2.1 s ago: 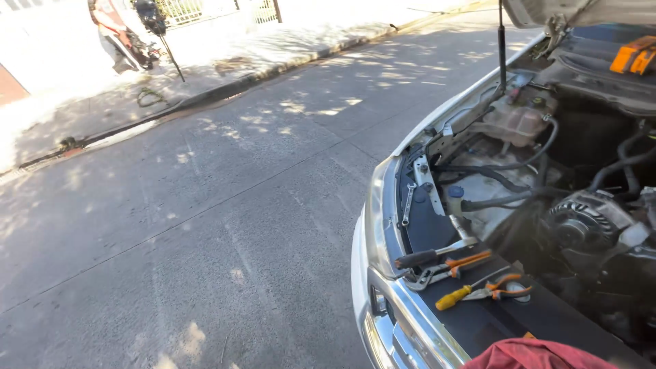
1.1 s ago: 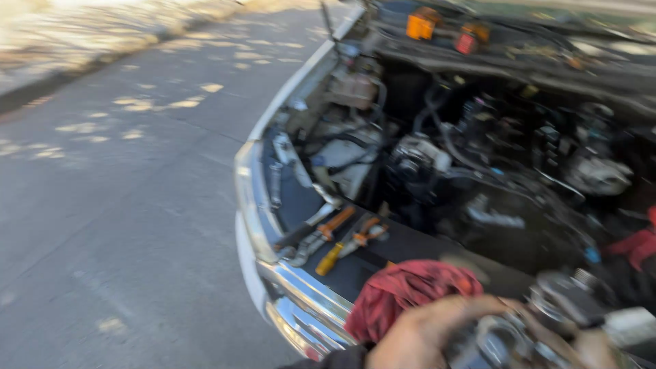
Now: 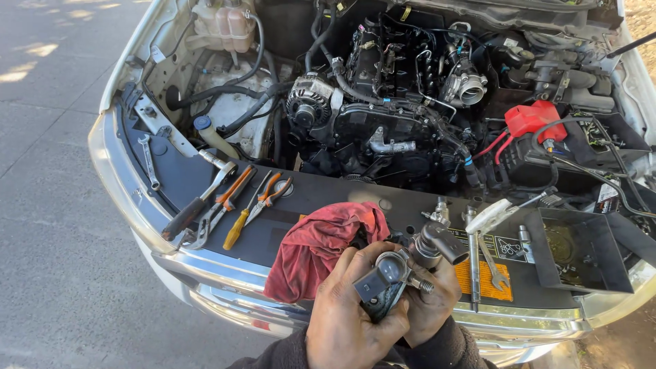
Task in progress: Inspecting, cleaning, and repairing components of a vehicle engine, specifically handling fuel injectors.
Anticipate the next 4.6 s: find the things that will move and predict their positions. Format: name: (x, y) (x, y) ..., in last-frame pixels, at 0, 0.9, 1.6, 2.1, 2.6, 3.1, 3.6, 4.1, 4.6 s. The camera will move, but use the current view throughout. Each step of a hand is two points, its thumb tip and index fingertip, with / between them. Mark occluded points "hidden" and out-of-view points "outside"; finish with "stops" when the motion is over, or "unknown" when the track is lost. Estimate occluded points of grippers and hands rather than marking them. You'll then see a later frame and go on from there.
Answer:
fuel injector with metal hold-down clamp: (390, 273) (399, 302) (398, 310) (401, 310) (398, 304) (390, 295) (392, 293) (401, 287) (408, 287)
fuel injector with black connector: (427, 249) (434, 268) (436, 292) (436, 290) (432, 279) (422, 272) (425, 272) (433, 266) (438, 264)
left hand: (400, 307)/(394, 249) (409, 327)/(401, 266) (414, 327)/(400, 289) (416, 330)/(401, 289) (413, 330)/(399, 278) (407, 320)/(392, 268) (403, 319)/(392, 267) (409, 318)/(402, 262) (413, 317)/(406, 261)
right hand: (394, 260)/(409, 239) (382, 282)/(389, 265) (391, 279)/(400, 273) (390, 280)/(398, 272) (388, 290)/(391, 270) (386, 284)/(390, 264) (386, 281)/(391, 263) (390, 289)/(395, 265) (398, 280)/(402, 261)

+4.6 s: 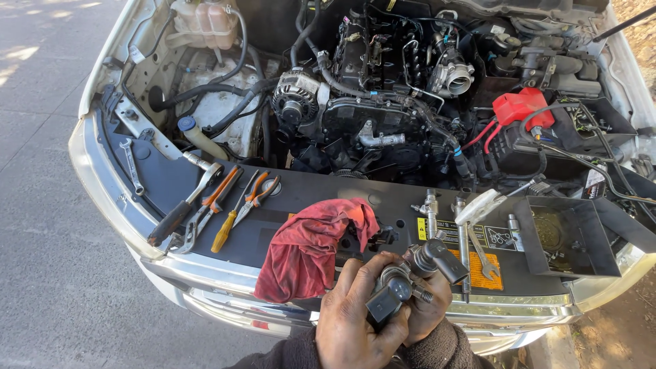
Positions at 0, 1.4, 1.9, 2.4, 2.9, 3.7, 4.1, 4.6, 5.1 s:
fuel injector with metal hold-down clamp: (395, 284) (341, 201) (350, 152) (372, 150) (379, 165) (377, 153) (394, 154) (400, 159) (392, 165)
fuel injector with black connector: (426, 258) (438, 224) (410, 252) (419, 254) (410, 267) (476, 258) (448, 249) (410, 236) (383, 235)
left hand: (401, 314)/(392, 257) (369, 222)/(357, 194) (380, 167)/(365, 153) (402, 169)/(386, 152) (410, 185)/(392, 164) (406, 172)/(386, 152) (424, 169)/(403, 154) (431, 171)/(409, 157) (420, 175)/(408, 172)
right hand: (387, 276)/(391, 257) (410, 264)/(402, 260) (404, 283)/(424, 257) (428, 275)/(414, 241) (420, 281)/(405, 250) (448, 272)/(451, 242) (443, 268)/(432, 227) (413, 255)/(433, 223) (394, 258)/(413, 240)

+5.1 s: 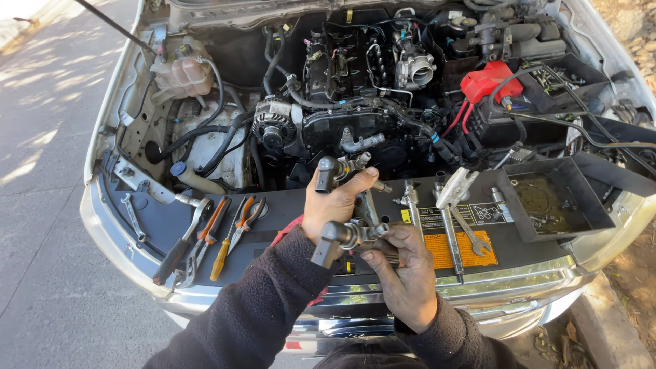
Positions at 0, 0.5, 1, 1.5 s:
fuel injector with metal hold-down clamp: (343, 169) (343, 172) (307, 194) (256, 209)
fuel injector with black connector: (351, 236) (348, 236) (316, 266) (271, 287)
left hand: (369, 173)/(361, 172) (370, 181)/(356, 171) (328, 203)/(321, 190) (273, 216)/(279, 214)
right hand: (366, 255)/(379, 234) (364, 257)/(379, 217) (328, 283)/(341, 237) (276, 305)/(298, 257)

